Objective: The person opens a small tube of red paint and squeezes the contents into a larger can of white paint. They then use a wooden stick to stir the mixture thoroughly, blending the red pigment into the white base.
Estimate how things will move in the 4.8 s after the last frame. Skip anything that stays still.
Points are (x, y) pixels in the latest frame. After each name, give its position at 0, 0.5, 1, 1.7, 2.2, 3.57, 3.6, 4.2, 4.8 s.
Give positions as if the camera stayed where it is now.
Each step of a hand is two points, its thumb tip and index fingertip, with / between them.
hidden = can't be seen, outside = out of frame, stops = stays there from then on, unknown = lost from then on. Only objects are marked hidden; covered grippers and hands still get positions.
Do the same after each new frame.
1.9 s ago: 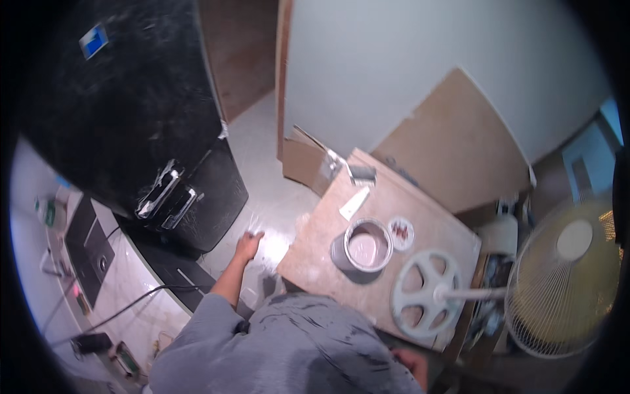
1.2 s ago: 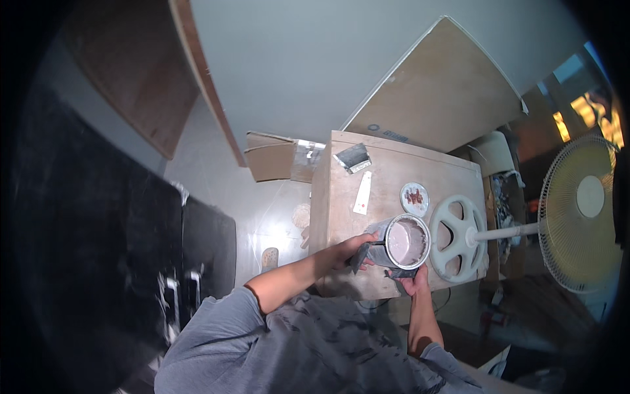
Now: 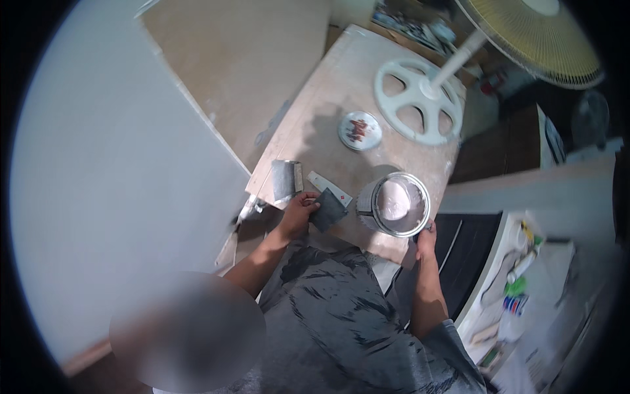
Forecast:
white tube with red label: (331, 188) (331, 188) (331, 188) (331, 188) (319, 185) (330, 221) (336, 226) (349, 239) (353, 211)
round can lid with red smears: (360, 131) (360, 131) (356, 134) (324, 152) (324, 152) (324, 152) (324, 152) (324, 152) (317, 190)
flat metal scraper blade: (328, 210) (345, 196) (339, 196) (339, 196) (337, 193) (389, 249) stops
flat metal scraper blade: (422, 232) (412, 242) (412, 246) hidden hidden (410, 236) (410, 236) hidden hidden
left hand: (318, 205)/(319, 196) (342, 190)/(342, 183) (339, 132)/(335, 125) (312, 179)/(319, 162) (312, 189)/(317, 180) (309, 230)/(317, 217) (312, 233)/(320, 220) (303, 144)/(303, 141) (309, 210)/(314, 190)
right hand: (416, 223)/(422, 215) (406, 246)/(418, 237) (405, 250)/(417, 238) (415, 247)/(424, 242) (330, 218)/(336, 192) (328, 238)/(333, 232) (325, 233)/(327, 226) (343, 240)/(346, 232) (351, 210)/(345, 210)

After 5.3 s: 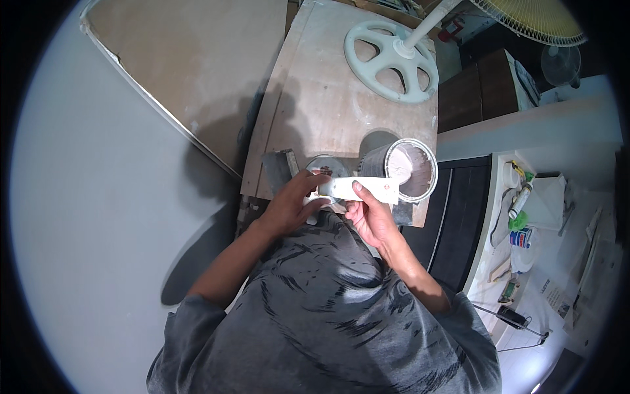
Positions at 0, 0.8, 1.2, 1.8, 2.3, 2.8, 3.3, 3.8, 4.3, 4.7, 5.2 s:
white tube with red label: (362, 189) (363, 195) (363, 194) (366, 189) (361, 186) (357, 187) (356, 185) (356, 181) (356, 178) stops
small white tube cap: (323, 188) (324, 196) (323, 195) (324, 186) (305, 159) (312, 143) (299, 142) stops
left hand: (324, 202)/(327, 177) (321, 203)/(327, 190) (319, 187)/(326, 185) (317, 177)/(328, 188) (300, 158)/(310, 157) (305, 146)/(311, 137) (284, 159)/(286, 149) (272, 221)/(274, 218) (272, 224)/(272, 219) (321, 181)/(320, 169) (351, 177)/(355, 169)
right hand: (359, 183)/(350, 185) (345, 201)/(345, 193) (347, 198)/(346, 192) (352, 189)/(350, 187) (347, 185)/(351, 175) (345, 188)/(347, 185) (344, 186)/(347, 183) (345, 180)/(346, 179) (345, 178)/(347, 176) stops

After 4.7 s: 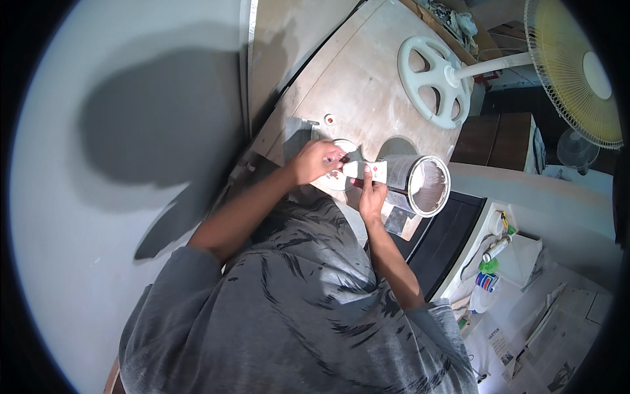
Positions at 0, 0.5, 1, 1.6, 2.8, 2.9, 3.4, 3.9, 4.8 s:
white tube with red label: (365, 171) (369, 171) (367, 172) (370, 168) (370, 169) (370, 169) (372, 170) (388, 181) (422, 161)
small white tube cap: (329, 119) (329, 119) (329, 119) (329, 119) (329, 119) (329, 119) (329, 119) (328, 117) (360, 139)
left hand: (340, 165)/(343, 153) (371, 172)/(376, 166) (374, 173)/(376, 167) (367, 167)/(370, 162) (365, 166)/(369, 162) (366, 165)/(370, 161) (366, 163)/(376, 152) (328, 127)/(331, 109) (358, 157)/(366, 130)
right hand: (368, 168)/(360, 171) (365, 169)/(362, 171) (361, 168)/(360, 170) (357, 169)/(357, 167) (359, 166)/(359, 167) (360, 166)/(360, 167) (364, 167)/(362, 169) (379, 174)/(377, 172) (418, 162)/(416, 154)

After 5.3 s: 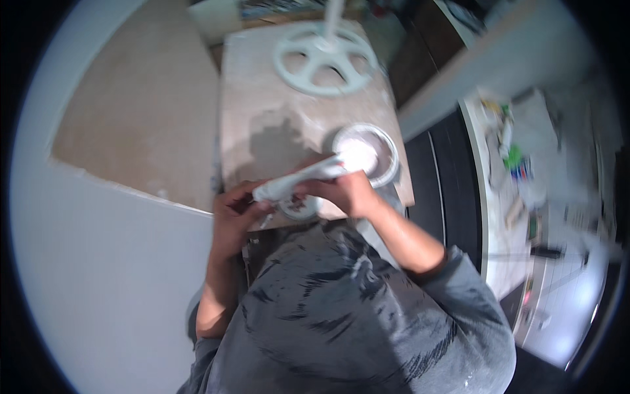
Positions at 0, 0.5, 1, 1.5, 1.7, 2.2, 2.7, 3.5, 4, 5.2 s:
white tube with red label: (300, 178) (365, 187) (391, 185) (351, 191) (347, 189) (339, 197) (269, 132) (308, 149) stops
small white tube cap: (260, 194) (325, 202) hidden hidden hidden hidden hidden hidden hidden hidden
left hand: (270, 203)/(269, 184) (307, 221)/(310, 185) (345, 210)/(343, 186) (310, 225)/(312, 207) (303, 222)/(301, 206) (280, 217)/(298, 202) (262, 151)/(253, 147) (366, 265)/(378, 255) (365, 281)/(368, 283) (385, 248)/(393, 251)
right hand: (300, 190)/(296, 177) (364, 203)/(362, 172) (379, 213)/(392, 179) (367, 226)/(367, 187) (344, 222)/(348, 188) (341, 225)/(345, 199) (402, 242)/(405, 235) (380, 305)/(373, 298) (366, 328)/(357, 323) (389, 273)/(388, 267)

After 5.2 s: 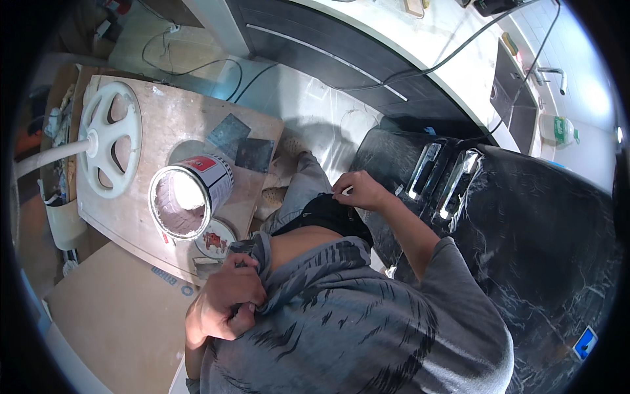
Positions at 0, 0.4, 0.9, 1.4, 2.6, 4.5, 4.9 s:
left hand: (245, 310)/(253, 307) (269, 288)/(271, 287) (338, 226)/(334, 220) (338, 233)/(342, 232) (373, 229)/(375, 223) (334, 125)/(326, 133) (303, 188)/(300, 179)
right hand: (339, 201)/(334, 196) (344, 211)/(341, 203) (346, 205)/(342, 201) (349, 205)/(346, 201) (386, 195)/(381, 190) (364, 151)/(359, 148) (369, 123)/(368, 121)

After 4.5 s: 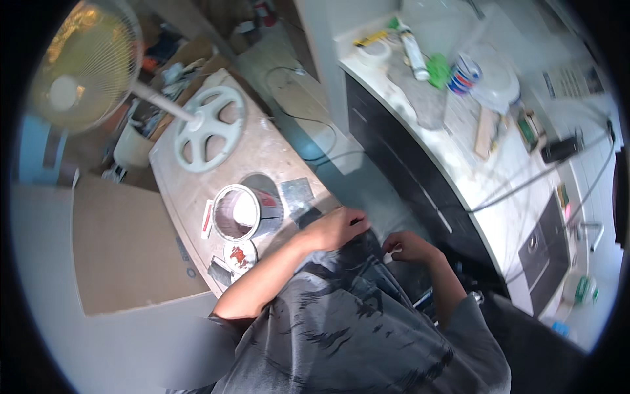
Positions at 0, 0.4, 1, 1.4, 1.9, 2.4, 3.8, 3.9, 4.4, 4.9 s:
left hand: (368, 226)/(362, 229) (326, 260)/(328, 253) (343, 215)/(343, 215) (327, 214)/(333, 225) (322, 222)/(328, 224) (295, 178)/(302, 179) (241, 88)/(247, 89) (238, 86)/(244, 88) (197, 48)/(203, 48) (190, 25)/(193, 25)
right hand: (388, 257)/(385, 254) (406, 238)/(407, 236) (377, 147)/(371, 143) (363, 157)/(359, 155) (323, 135)/(320, 134) (304, 113)/(302, 114) (277, 60)/(276, 62) (275, 56)/(274, 59) (260, 40)/(260, 41) (224, 28)/(225, 29)

